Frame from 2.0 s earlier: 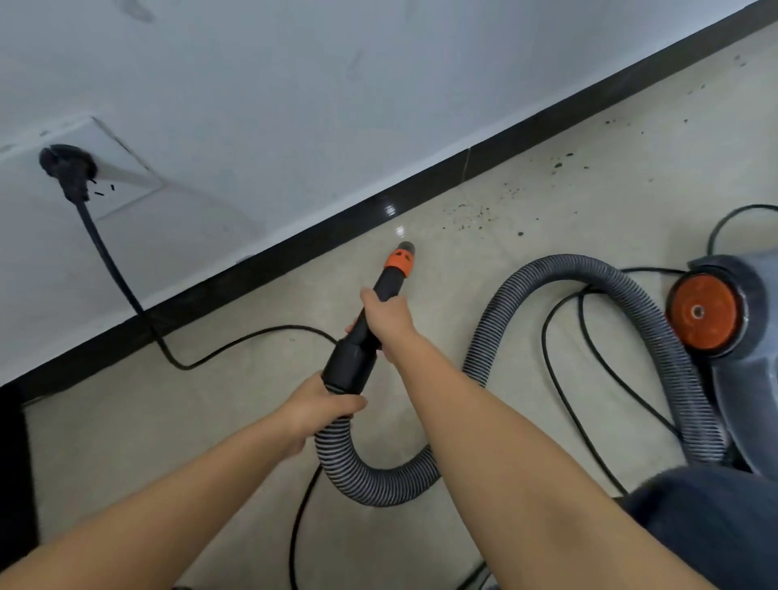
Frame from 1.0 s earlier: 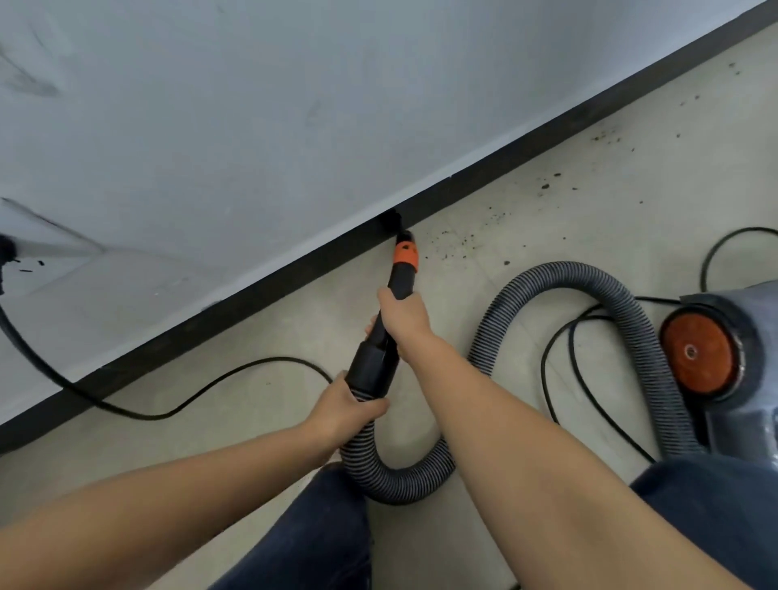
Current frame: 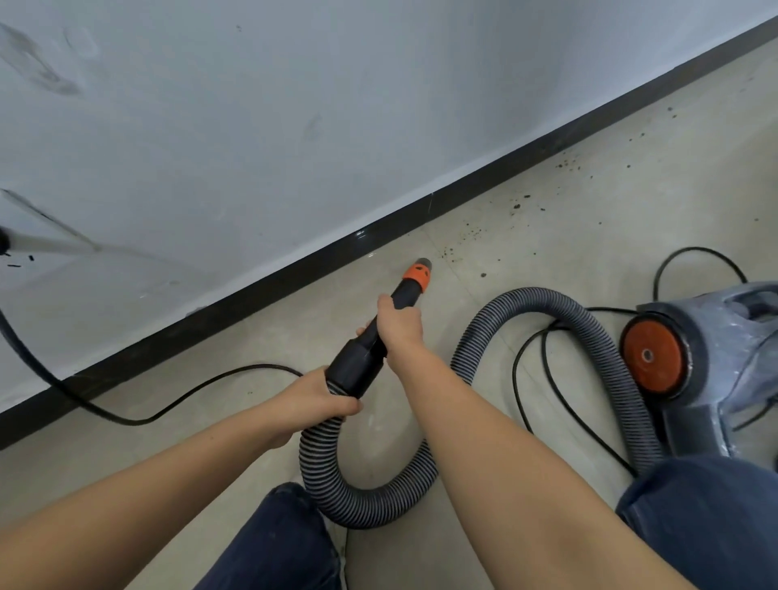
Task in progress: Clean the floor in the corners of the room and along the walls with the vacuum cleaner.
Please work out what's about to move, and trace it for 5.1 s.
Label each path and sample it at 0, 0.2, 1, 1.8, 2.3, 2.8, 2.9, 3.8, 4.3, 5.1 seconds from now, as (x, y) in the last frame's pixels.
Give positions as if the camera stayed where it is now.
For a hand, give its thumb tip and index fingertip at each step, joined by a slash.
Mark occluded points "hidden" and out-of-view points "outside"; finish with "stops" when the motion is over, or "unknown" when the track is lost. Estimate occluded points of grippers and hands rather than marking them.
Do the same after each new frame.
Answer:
vacuum hose with black and orange nozzle handle: (366, 352) (384, 355) (396, 338) (410, 338) (388, 331) (408, 318) (422, 316) (478, 335) (481, 331) (468, 308)
left hand: (362, 407)/(359, 384) (375, 408)/(373, 384) (394, 387)/(384, 366) (406, 390)/(392, 366) (396, 382)/(379, 364) (406, 364)/(392, 342) (417, 364)/(406, 341) (463, 383)/(459, 363) (475, 379)/(464, 359) (461, 353)/(450, 338)
right hand: (383, 297)/(389, 308) (407, 303)/(411, 316) (412, 287)/(413, 296) (420, 290)/(420, 298) (394, 282)/(397, 290) (421, 272)/(419, 280) (439, 273)/(437, 280) (505, 297)/(498, 305) (497, 287)/(494, 295) (486, 265)/(482, 273)

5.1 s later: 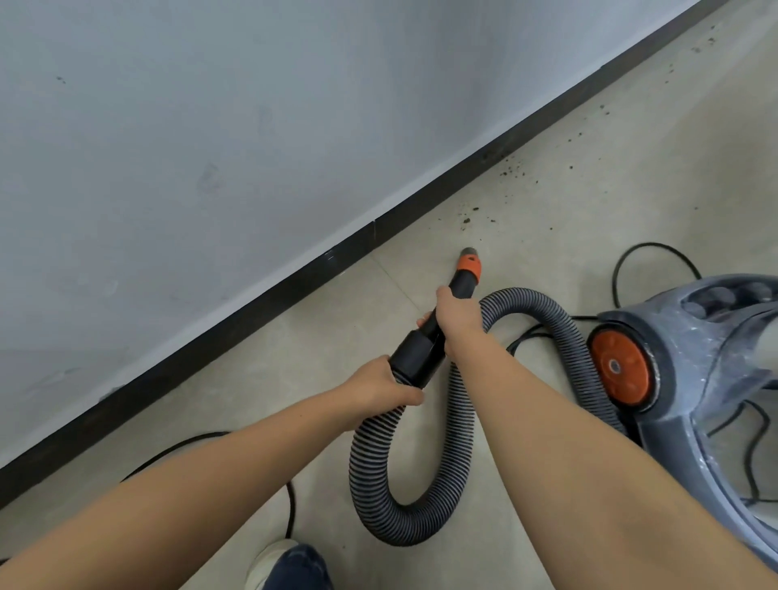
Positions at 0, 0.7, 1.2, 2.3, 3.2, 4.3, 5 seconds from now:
vacuum hose with black and orange nozzle handle: (427, 343) (402, 318) (434, 324) (443, 313) (422, 289) (449, 293) (423, 253)
left hand: (423, 397)/(411, 378) (407, 365)/(393, 351) (429, 374)/(417, 355) (439, 363)/(430, 348) (417, 337)/(407, 321) (435, 337)/(431, 325) (416, 296)/(410, 283)
right hand: (439, 293)/(437, 302) (407, 267)/(410, 274) (447, 275)/(446, 285) (454, 265)/(454, 274) (435, 243)/(436, 252) (467, 249)/(466, 258) (436, 210)/(435, 220)

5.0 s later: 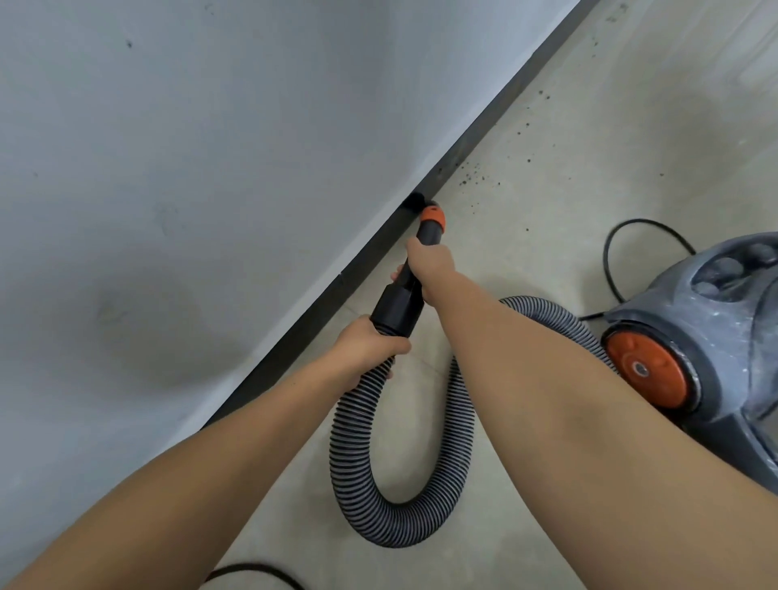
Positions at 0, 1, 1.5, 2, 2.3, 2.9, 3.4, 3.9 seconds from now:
vacuum hose with black and orange nozzle handle: (404, 296) (457, 295) (466, 288) (479, 326) (507, 369) hidden hidden hidden
left hand: (409, 349)/(398, 335) (456, 350)/(442, 334) (464, 343)/(450, 325) (480, 385)/(467, 371) (511, 463)/(474, 424) unknown
right hand: (406, 244)/(407, 254) (464, 247)/(467, 255) (476, 242)/(480, 251) (486, 274)/(487, 281) (506, 303)/(510, 316) unknown

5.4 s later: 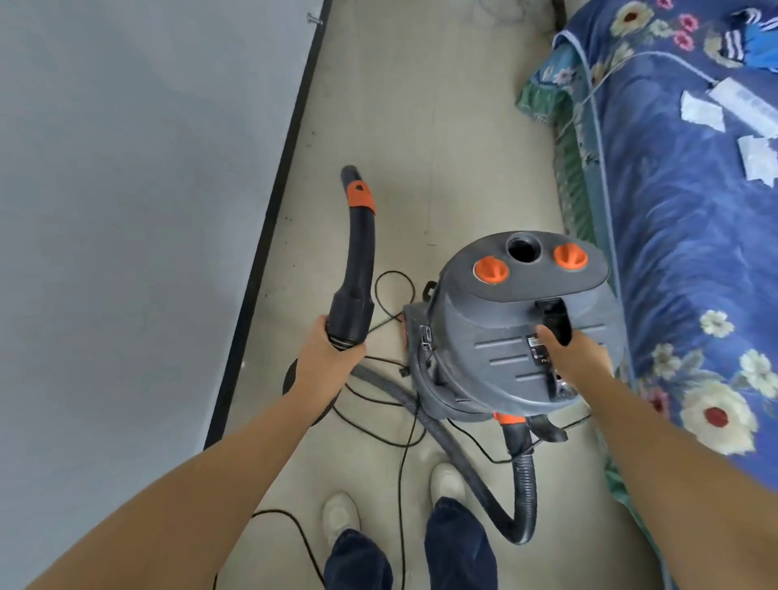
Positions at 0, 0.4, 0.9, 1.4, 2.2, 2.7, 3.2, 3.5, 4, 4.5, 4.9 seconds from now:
vacuum hose with black and orange nozzle handle: (357, 277) (322, 277) (305, 280) (339, 280) (245, 209) (238, 154) (257, 119) (268, 121) (338, 170) (389, 231) (405, 252)
gray canister vacuum cleaner: (517, 328) (539, 359) (551, 384) (531, 385) (419, 286) stops
left hand: (364, 345)/(348, 335) (328, 342)/(314, 324) (312, 345)/(295, 322) (341, 350)/(323, 328) (238, 253)/(239, 240) (238, 184)/(232, 180) (271, 135)/(255, 134) (289, 125)/(278, 130) (363, 157)/(354, 169) (408, 233)/(400, 239) (424, 254)/(413, 263)
right hand: (540, 328)/(559, 351) (551, 361)/(565, 394) (558, 389)/(566, 427) (492, 291)/(516, 290) (242, 170)/(248, 180) (220, 122)/(239, 142) (236, 110)/(251, 121) (249, 122)/(265, 130) (325, 181)/(326, 179) (375, 233)/(379, 232) (390, 253)/(392, 250)

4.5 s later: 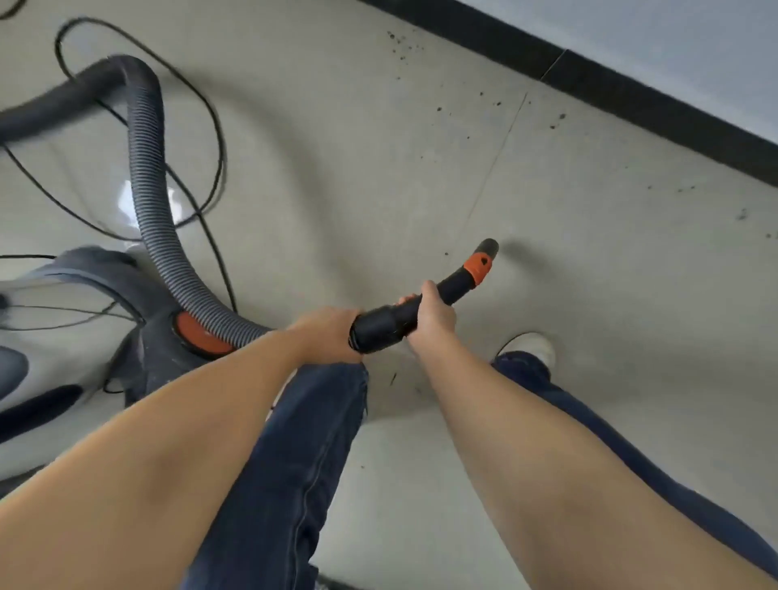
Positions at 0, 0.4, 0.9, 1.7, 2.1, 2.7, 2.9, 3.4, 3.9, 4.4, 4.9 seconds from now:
vacuum hose with black and orange nozzle handle: (399, 319) (348, 333) (354, 305) (343, 250) (374, 242) (385, 213) (399, 202) (381, 189) (411, 168) (415, 150) (403, 120)
left hand: (364, 357)/(366, 336) (320, 368)/(322, 339) (327, 341)/(323, 317) (339, 297)/(335, 280) (362, 284)/(360, 267) (380, 260)/(374, 242) (392, 250)/(387, 232) (384, 236)/(375, 221) (414, 212)/(405, 196) (426, 192)/(414, 180) (421, 163)/(407, 155)
right hand: (414, 287)/(411, 296) (364, 302)/(364, 310) (367, 272)/(369, 278) (348, 205)/(356, 205) (389, 198)/(396, 198) (387, 166)/(394, 171) (402, 156)/(410, 162) (369, 142)/(376, 144) (410, 115)/(421, 118) (406, 97)/(412, 99) (382, 70)/(389, 75)

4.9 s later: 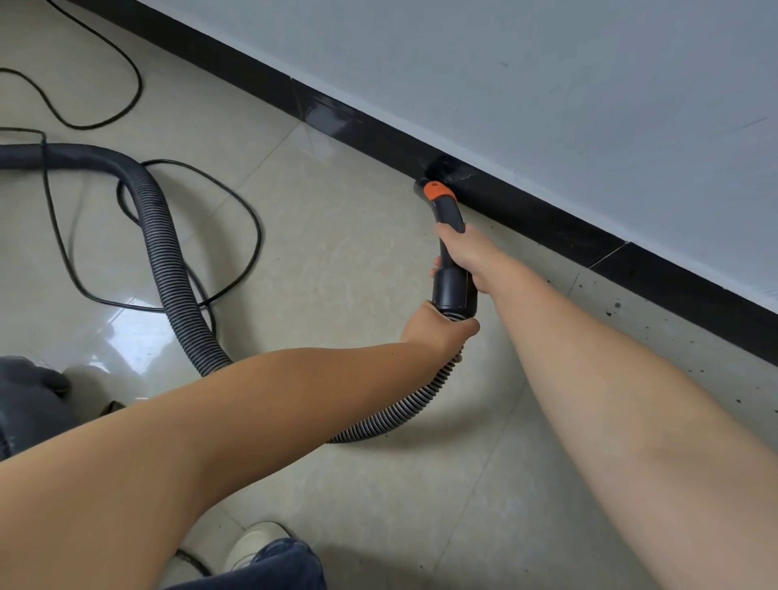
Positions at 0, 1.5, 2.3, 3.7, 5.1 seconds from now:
vacuum hose with black and orange nozzle handle: (453, 279) (517, 354) (503, 418) (583, 416) (591, 538)
left hand: (472, 327)/(454, 316) (508, 411)/(500, 390) (489, 479)/(482, 448) (567, 475)/(556, 448) outside
right hand: (438, 229)/(442, 236) (536, 303)/(539, 311) (526, 362)/(528, 368) (606, 364)/(604, 371) (592, 462)/(593, 470)

